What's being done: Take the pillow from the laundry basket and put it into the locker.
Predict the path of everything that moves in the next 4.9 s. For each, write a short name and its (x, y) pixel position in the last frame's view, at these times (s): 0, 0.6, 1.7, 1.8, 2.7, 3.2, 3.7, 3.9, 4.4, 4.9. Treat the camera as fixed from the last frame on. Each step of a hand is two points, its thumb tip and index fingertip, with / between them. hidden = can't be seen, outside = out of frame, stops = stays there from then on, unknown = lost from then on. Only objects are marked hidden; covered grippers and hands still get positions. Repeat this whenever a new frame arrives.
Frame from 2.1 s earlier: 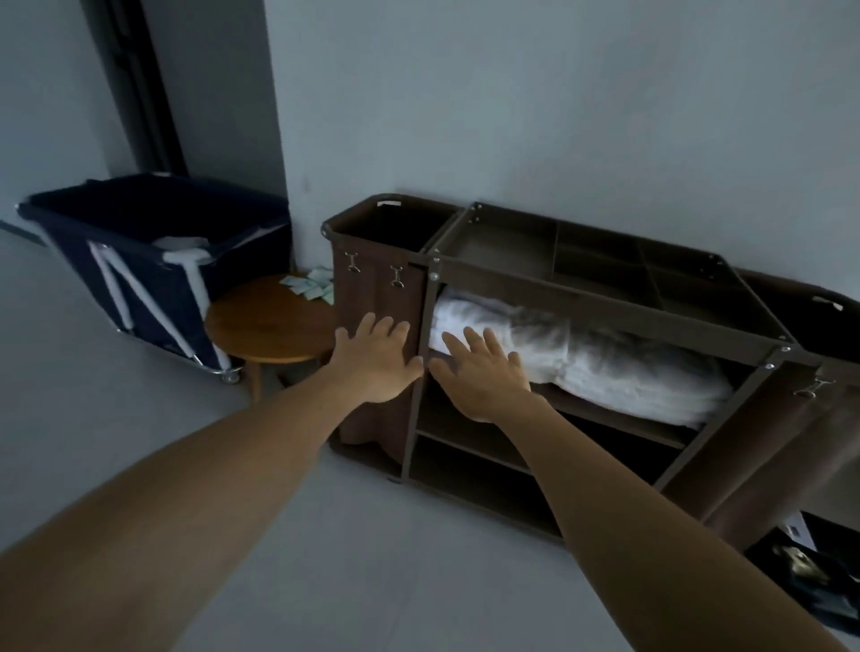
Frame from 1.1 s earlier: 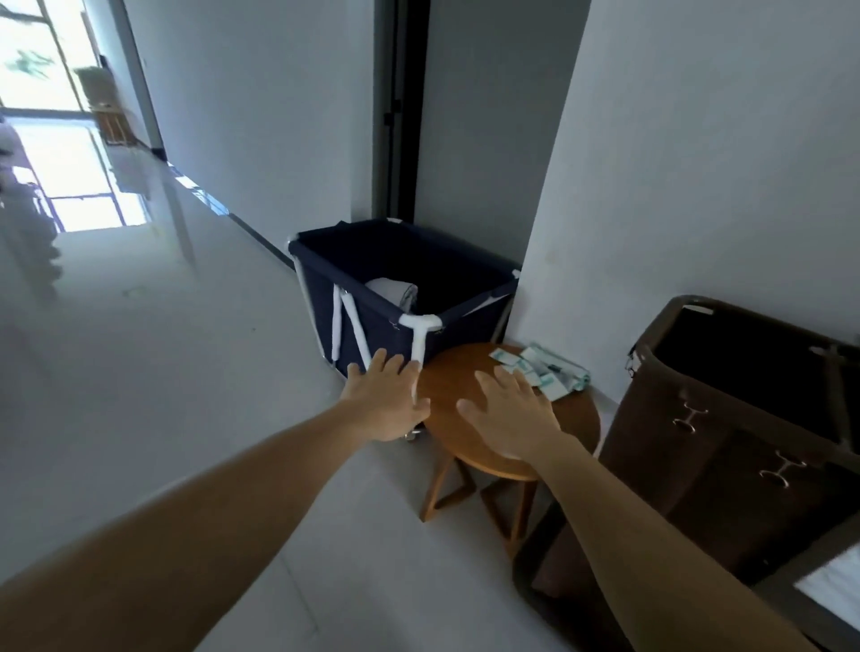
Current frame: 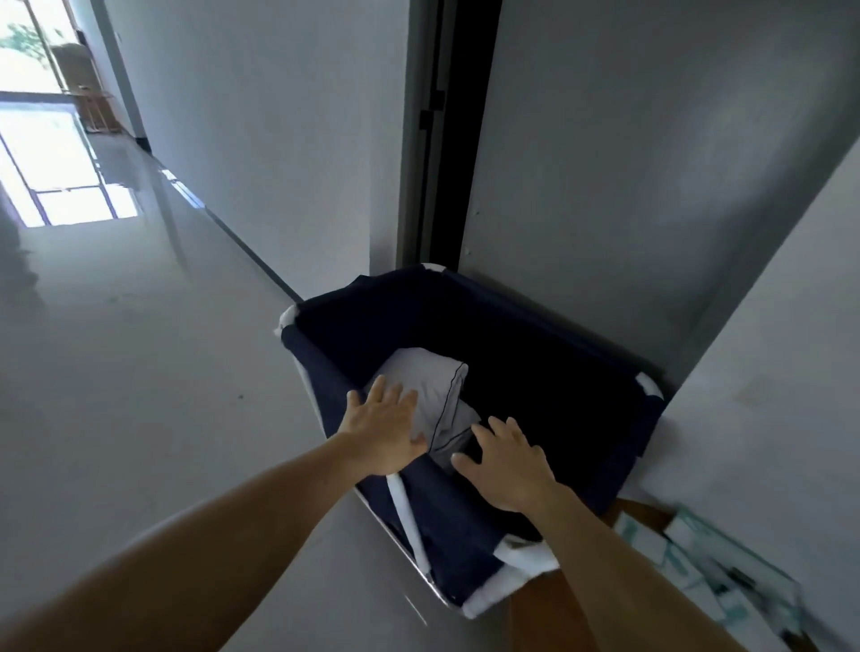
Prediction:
white pillow with dark piping: (427, 401) (427, 401) (416, 385) (416, 388) (416, 399) (426, 384) (411, 408) (407, 412) (426, 399) (471, 321)
left hand: (423, 434)/(412, 387) (438, 311)/(431, 287) (436, 385)/(437, 376) (439, 389)/(440, 380) (421, 384)/(426, 379) (455, 377)/(448, 382) (433, 397)/(429, 389) (433, 400)/(431, 393) (425, 372)/(428, 369) (482, 292)/(488, 288)
right hand: (455, 453)/(475, 420) (447, 317)/(463, 308) (428, 399)/(462, 407) (426, 403)/(462, 411) (450, 424)/(464, 440) (422, 398)/(433, 391) (441, 440)/(459, 454) (435, 440)/(447, 460) (438, 414)/(441, 416) (505, 349)/(510, 347)

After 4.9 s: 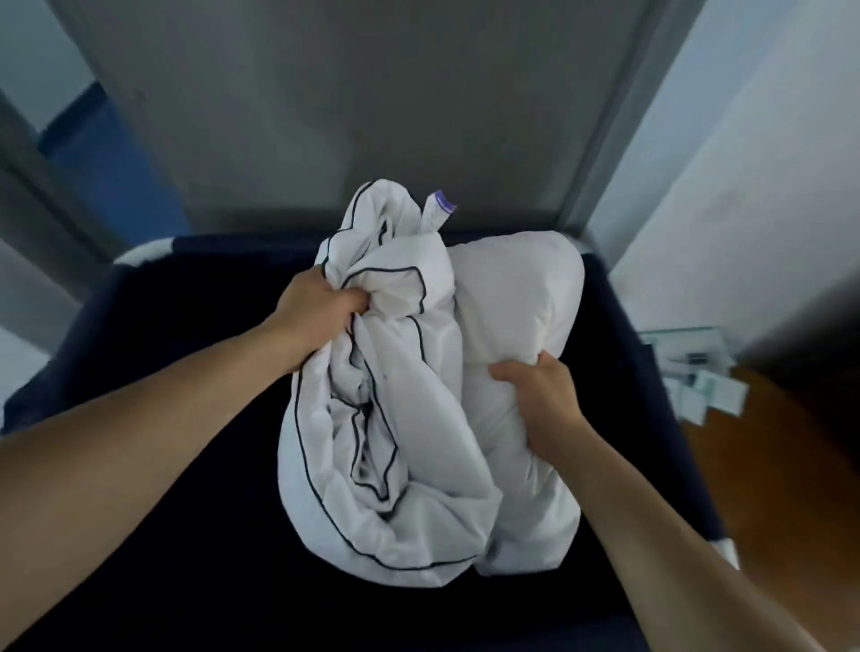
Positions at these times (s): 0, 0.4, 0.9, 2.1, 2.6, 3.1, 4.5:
white pillow with dark piping: (427, 397) (737, 391) outside (812, 445) (791, 430) (808, 449) outside
left hand: (363, 302)/(367, 286) (728, 101)/(734, 102) outside (788, 308)/(740, 306) (765, 294)/(765, 289) (824, 318)/(798, 320) outside
right hand: (483, 374)/(489, 365) outside outside (815, 362)/(808, 315) (778, 388)/(769, 371) (758, 370)/(759, 342) outside

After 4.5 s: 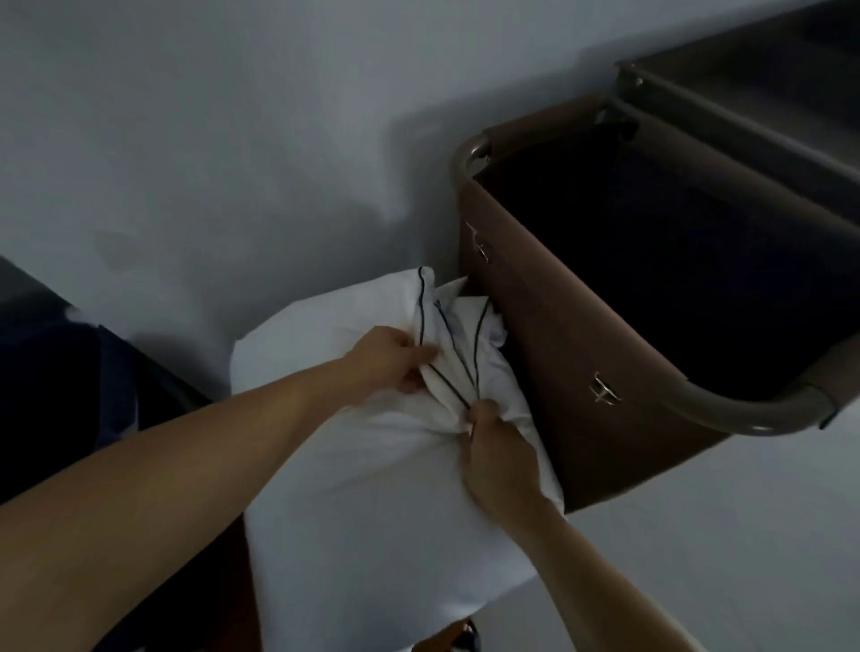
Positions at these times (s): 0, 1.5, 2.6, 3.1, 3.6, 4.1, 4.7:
white pillow with dark piping: (390, 464) (405, 465) (312, 505) (335, 511) (363, 500) (358, 498) (358, 512)
left hand: (435, 354)/(424, 367) (294, 413)/(278, 417) (159, 444)/(158, 444) (333, 459)/(302, 411) (387, 485)/(362, 442) (391, 476)/(369, 438) (256, 479)/(219, 461)
right hand: (464, 435)/(471, 421) (448, 407)/(493, 393) (385, 450)/(409, 419) (350, 461)/(365, 404) (397, 476)/(410, 432) (410, 438)/(432, 399) (423, 449)/(484, 448)

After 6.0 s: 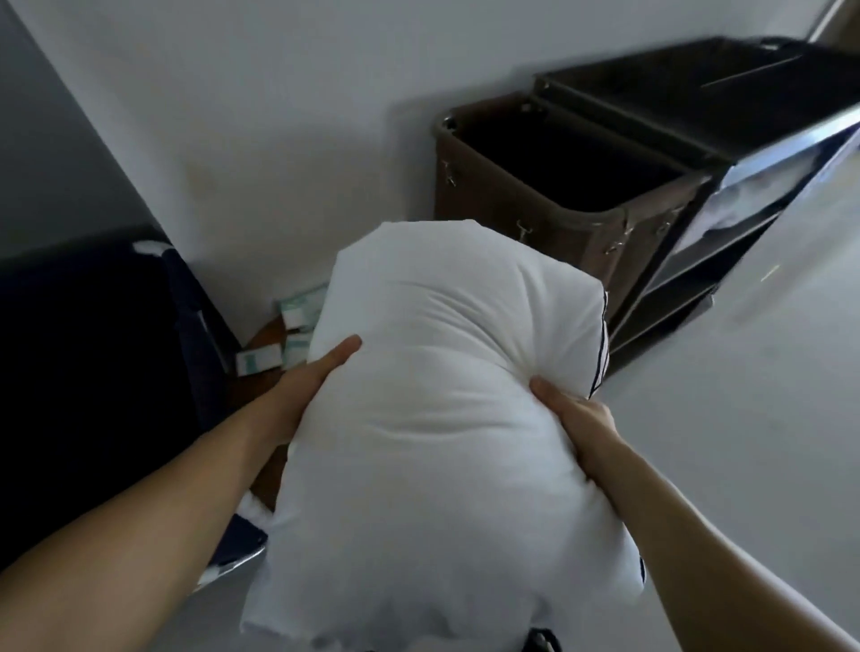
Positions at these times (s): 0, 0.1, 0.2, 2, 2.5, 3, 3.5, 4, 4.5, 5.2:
white pillow with dark piping: (450, 430) (499, 449) (566, 468) (738, 328) (786, 309) (709, 327) (692, 325) (658, 324) (634, 321) (663, 318)
left hand: (357, 340)/(359, 359) (414, 352)/(408, 367) (485, 360)/(458, 376) unknown
right hand: (526, 383)/(537, 400) (580, 405)/(589, 420) (648, 427)/(648, 442) (764, 279)/(756, 283) unknown

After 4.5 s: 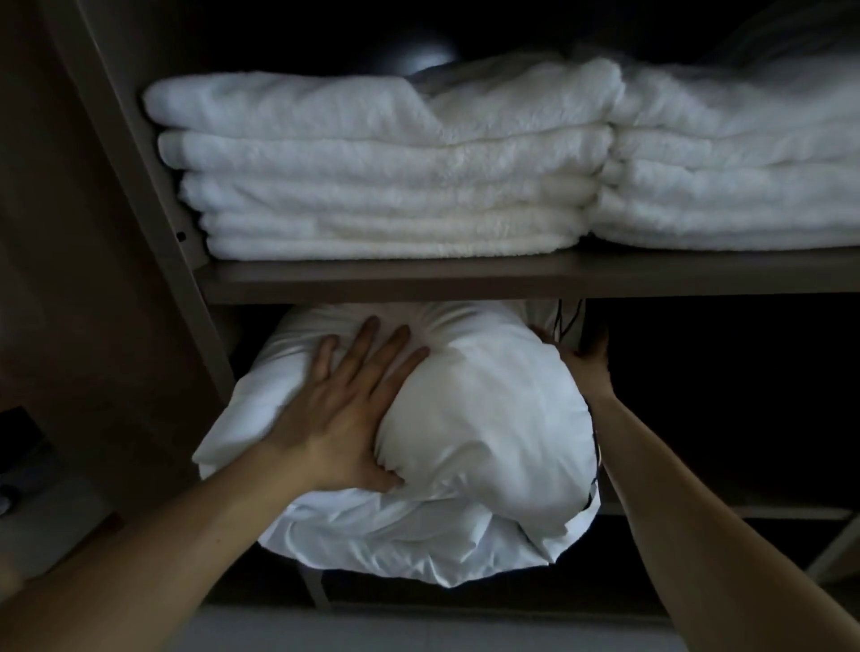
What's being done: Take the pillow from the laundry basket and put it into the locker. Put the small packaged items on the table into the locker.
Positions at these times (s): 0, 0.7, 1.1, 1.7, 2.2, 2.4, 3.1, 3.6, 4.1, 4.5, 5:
white pillow with dark piping: (410, 437) (410, 440) (404, 415) (406, 393) stops
left hand: (400, 487)/(415, 346) (340, 566)/(389, 435) (353, 438)/(403, 395) (330, 452)/(380, 369) (271, 461)/(305, 312) outside/(47, 124) unknown
right hand: (526, 330)/(581, 315) (509, 547)/(507, 407) (508, 489)/(505, 369) (517, 445)/(496, 346) (411, 432)/(454, 313) (59, 251)/(295, 131) unknown

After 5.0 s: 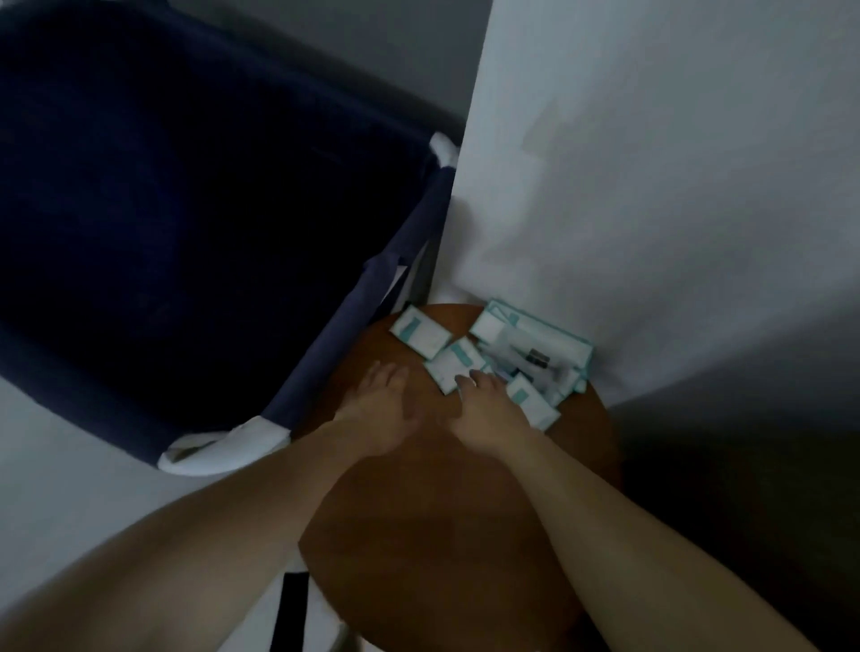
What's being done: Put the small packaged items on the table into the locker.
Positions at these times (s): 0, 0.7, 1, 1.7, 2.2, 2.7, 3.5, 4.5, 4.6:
small white and teal packet: (421, 331) (412, 329) (420, 366) (406, 377) (406, 364) (449, 328) hidden hidden hidden
small white and teal packet: (457, 363) (457, 363) (457, 363) (457, 362) (463, 367) (528, 380) hidden hidden hidden
left hand: (422, 410)/(404, 362) (406, 375)/(375, 352) (417, 360)/(399, 324) (398, 370)/(394, 375) (395, 360)/(391, 365) (432, 324)/(429, 335) outside unknown
right hand: (438, 414)/(459, 373) (424, 343)/(438, 322) (417, 359)/(420, 358) (440, 361)/(489, 371) (454, 375)/(462, 370) (520, 403)/(537, 391) unknown

